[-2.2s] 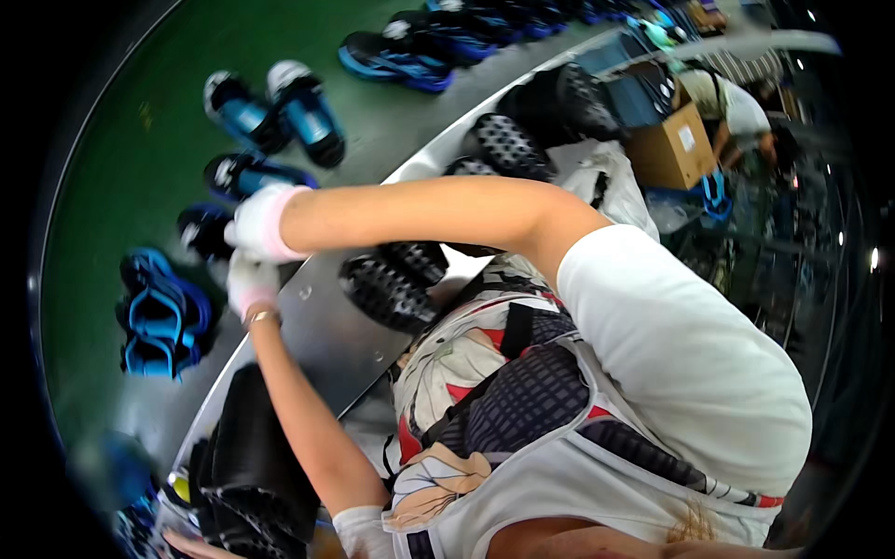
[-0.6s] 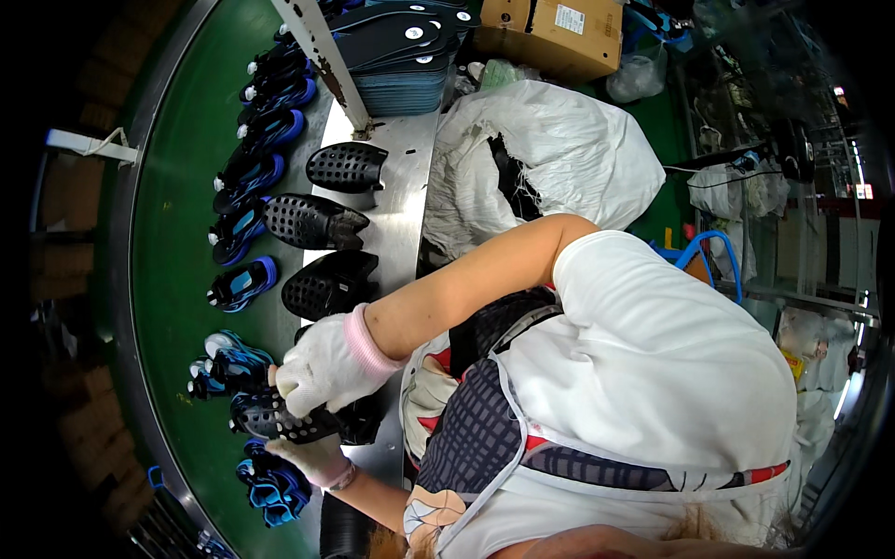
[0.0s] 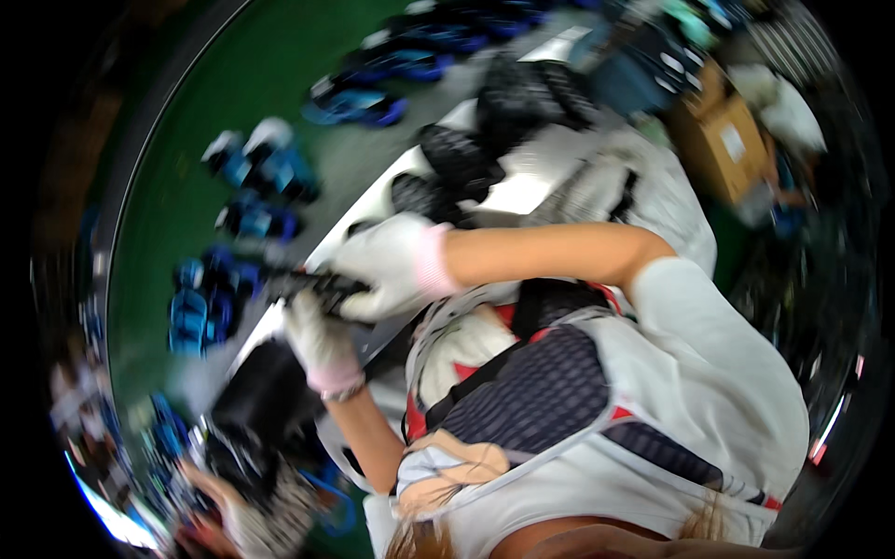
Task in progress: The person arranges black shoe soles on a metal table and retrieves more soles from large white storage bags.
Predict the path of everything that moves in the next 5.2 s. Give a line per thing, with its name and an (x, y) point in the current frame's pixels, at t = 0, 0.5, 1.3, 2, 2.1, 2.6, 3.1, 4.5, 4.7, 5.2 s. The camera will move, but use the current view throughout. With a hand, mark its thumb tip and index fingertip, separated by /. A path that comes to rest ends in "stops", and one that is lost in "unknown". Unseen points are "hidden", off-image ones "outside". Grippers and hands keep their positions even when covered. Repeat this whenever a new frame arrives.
black perforated shoe insert: (316, 289) (278, 255) (252, 221) hidden hidden hidden hidden hidden hidden hidden
black perforated shoe insert: hidden hidden hidden hidden hidden hidden hidden (346, 225) (312, 260) (259, 231)
black and blue sneaker: (259, 219) (259, 219) (239, 224) (232, 235) (225, 241) (217, 255) stops
black and blue sneaker with white toe: (235, 164) (235, 164) (235, 164) (235, 164) (235, 164) (245, 182) (273, 199) (255, 211) stops
left hand: (300, 294)/(297, 269) (279, 275)/(278, 261) (290, 218)/(292, 221) (268, 244)/(256, 242) (254, 253)/(240, 250) (257, 188)/(253, 186) (289, 223)/(277, 208) (274, 192)/(321, 163) (257, 245)/(279, 230) (262, 245)/(256, 239)
right hand: (350, 309)/(356, 278) (298, 257)/(312, 237) (257, 233)/(265, 221) (236, 228)/(244, 216) (257, 212)/(265, 197) (285, 179)/(287, 168) (373, 161)/(374, 148) (395, 246)/(359, 195) (336, 281)/(316, 231) (272, 240)/(287, 215)

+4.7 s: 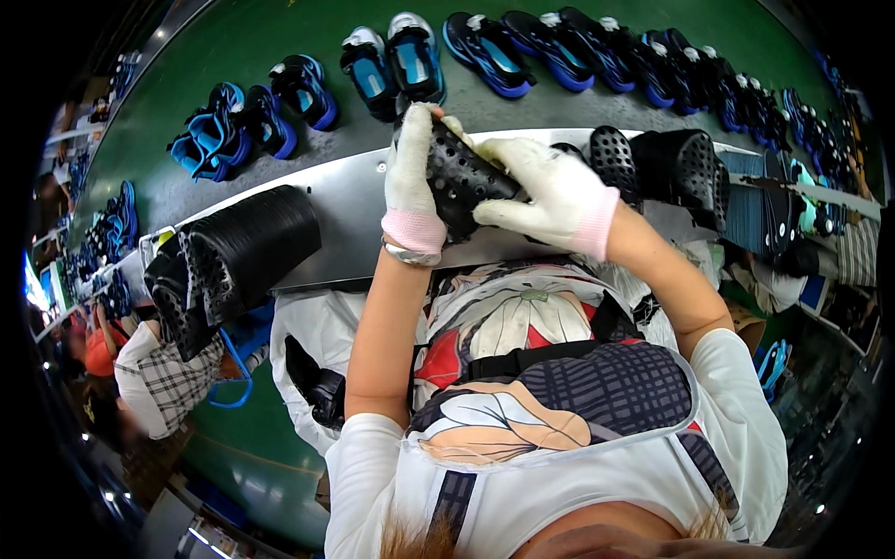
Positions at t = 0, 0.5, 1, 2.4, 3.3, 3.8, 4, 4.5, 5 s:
black perforated shoe insert: (461, 170) (381, 93) (375, 60) hidden hidden hidden hidden hidden hidden
black and blue sneaker with white toe: (371, 74) (371, 74) (368, 61) (337, 76) (319, 91) stops
left hand: (408, 110)/(439, 114) (369, 108)/(363, 97) (413, 99)/(404, 100) (369, 120)/(367, 110) (383, 154)/(374, 141) (421, 145)/(414, 129) (409, 154)/(403, 142) (405, 164)/(401, 154) (401, 170)/(399, 156)
right hand: (482, 212)/(483, 146) (391, 111)/(423, 99) (390, 75)/(393, 70) (356, 106)/(370, 103) (713, 227)/(721, 210) (714, 224)/(721, 207) (715, 224)/(724, 205) (714, 224)/(724, 202) (723, 224)/(727, 203)

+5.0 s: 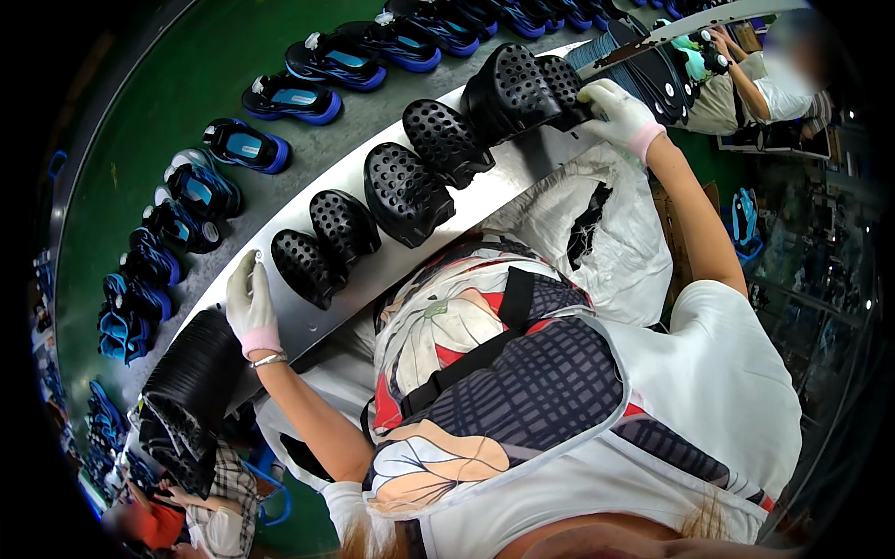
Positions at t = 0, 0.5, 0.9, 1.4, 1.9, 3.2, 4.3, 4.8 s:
black perforated shoe insert: (562, 89) (380, 132) (219, 266) (195, 223) (180, 200) hidden hidden hidden
black and blue sneaker with white toe: (204, 184) (204, 184) (204, 184) (204, 184) (196, 181) (186, 196) (176, 231) (176, 231)
black and blue sneaker: (246, 145) (246, 145) (246, 145) (246, 145) (246, 145) (246, 145) (207, 162) (237, 181)
black and blue sneaker: (292, 101) (292, 101) (292, 101) (292, 101) (292, 101) (292, 101) (259, 136) (239, 153)
left hand: (256, 268)/(252, 255) (261, 233)/(266, 199) (216, 264)/(222, 238) (205, 231)/(209, 222) (224, 198)/(222, 199) (230, 217)/(229, 218) (201, 159)/(211, 167) (257, 200)/(248, 186)
right hand: (591, 124)/(583, 100) (463, 158)/(434, 114) (252, 281)/(251, 235) (210, 239)/(234, 221) (185, 207)/(201, 178) (190, 212)/(191, 208) (263, 144)/(277, 129) (315, 170)/(317, 152)

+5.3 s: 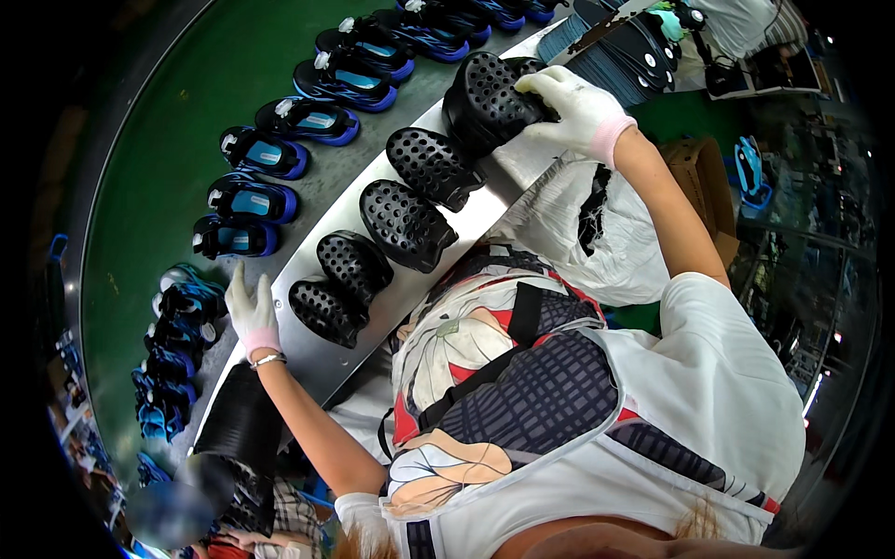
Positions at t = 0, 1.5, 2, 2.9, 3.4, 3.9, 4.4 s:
black perforated shoe insert: (499, 92) (241, 257) (226, 240) hidden hidden hidden hidden
black perforated shoe insert: hidden hidden hidden hidden (541, 93) (548, 88) (309, 296)
black and blue sneaker: (236, 236) (236, 236) (228, 235) (217, 254) (201, 297) stops
left hand: (263, 279)/(242, 264) (268, 275)/(247, 263) (276, 248)/(262, 245) (255, 265)/(249, 259) (246, 329)/(223, 318) (274, 334)/(256, 323) (286, 307)/(308, 243)
right hand: (534, 126)/(524, 86) (259, 256)/(277, 222) (240, 238)/(242, 231) (241, 281)/(251, 264) (574, 122)/(569, 107) (583, 120)/(574, 100) (379, 303)/(344, 298)

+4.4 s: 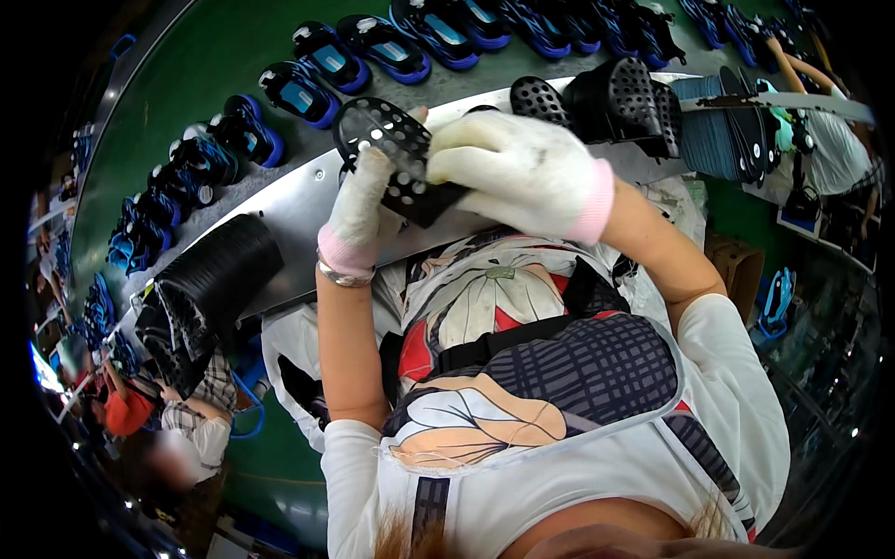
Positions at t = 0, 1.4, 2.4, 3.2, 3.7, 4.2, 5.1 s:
black perforated shoe insert: (396, 157) (301, 92) hidden hidden hidden hidden hidden
black perforated shoe insert: (633, 98) (633, 98) (633, 98) (625, 100) (420, 153) (299, 150) (300, 77)
black and blue sneaker: (299, 95) (290, 87) (264, 120) (244, 128) stops
black and blue sneaker: (331, 59) (331, 59) (331, 59) (331, 59) (331, 59) (331, 59) (281, 78)
left hand: (373, 149)/(416, 115) (339, 114)/(334, 113) (274, 157)/(261, 137) (325, 175)/(318, 160) (334, 122)/(414, 104) (256, 144)/(283, 132) (335, 100)/(329, 97)
right hand: (465, 199)/(441, 172) (298, 105)/(314, 96) (513, 78)/(515, 66) (639, 143)/(646, 104) (502, 202)/(481, 123) (316, 179)/(349, 144) (307, 89)/(307, 82)

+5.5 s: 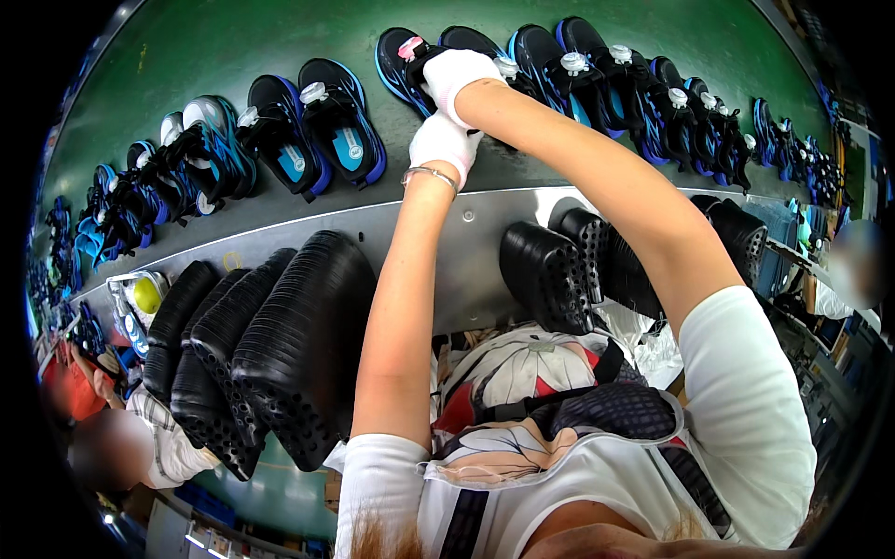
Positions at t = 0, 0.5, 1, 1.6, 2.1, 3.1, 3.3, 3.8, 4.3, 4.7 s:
black perforated shoe insert: hidden hidden (771, 287) (792, 289) (656, 323) (450, 93) (437, 87) hidden hidden hidden
black and blue sneaker: (411, 68) (365, 74) (338, 106) stops
black and blue sneaker: (475, 48) (475, 48) (475, 48) (475, 48) (475, 48) (413, 70) (408, 67) (400, 65) (387, 66) (390, 110)
left hand: (477, 128)/(459, 123) (407, 138)/(391, 113) (432, 202)/(421, 173) (506, 246)/(494, 216) (608, 278)/(592, 211) (474, 147)/(451, 115) (476, 135)/(454, 107) (465, 118)/(450, 120) (420, 133)/(402, 123) (387, 172)/(371, 141)
right hand: (446, 94)/(439, 82) (486, 156)/(485, 134) (744, 289)/(747, 278) (760, 285)/(775, 273) (628, 310)/(629, 260) (456, 107)/(476, 110) (433, 94)/(450, 92) (426, 89)/(423, 81) (422, 126)/(427, 113) (749, 253)/(747, 239)

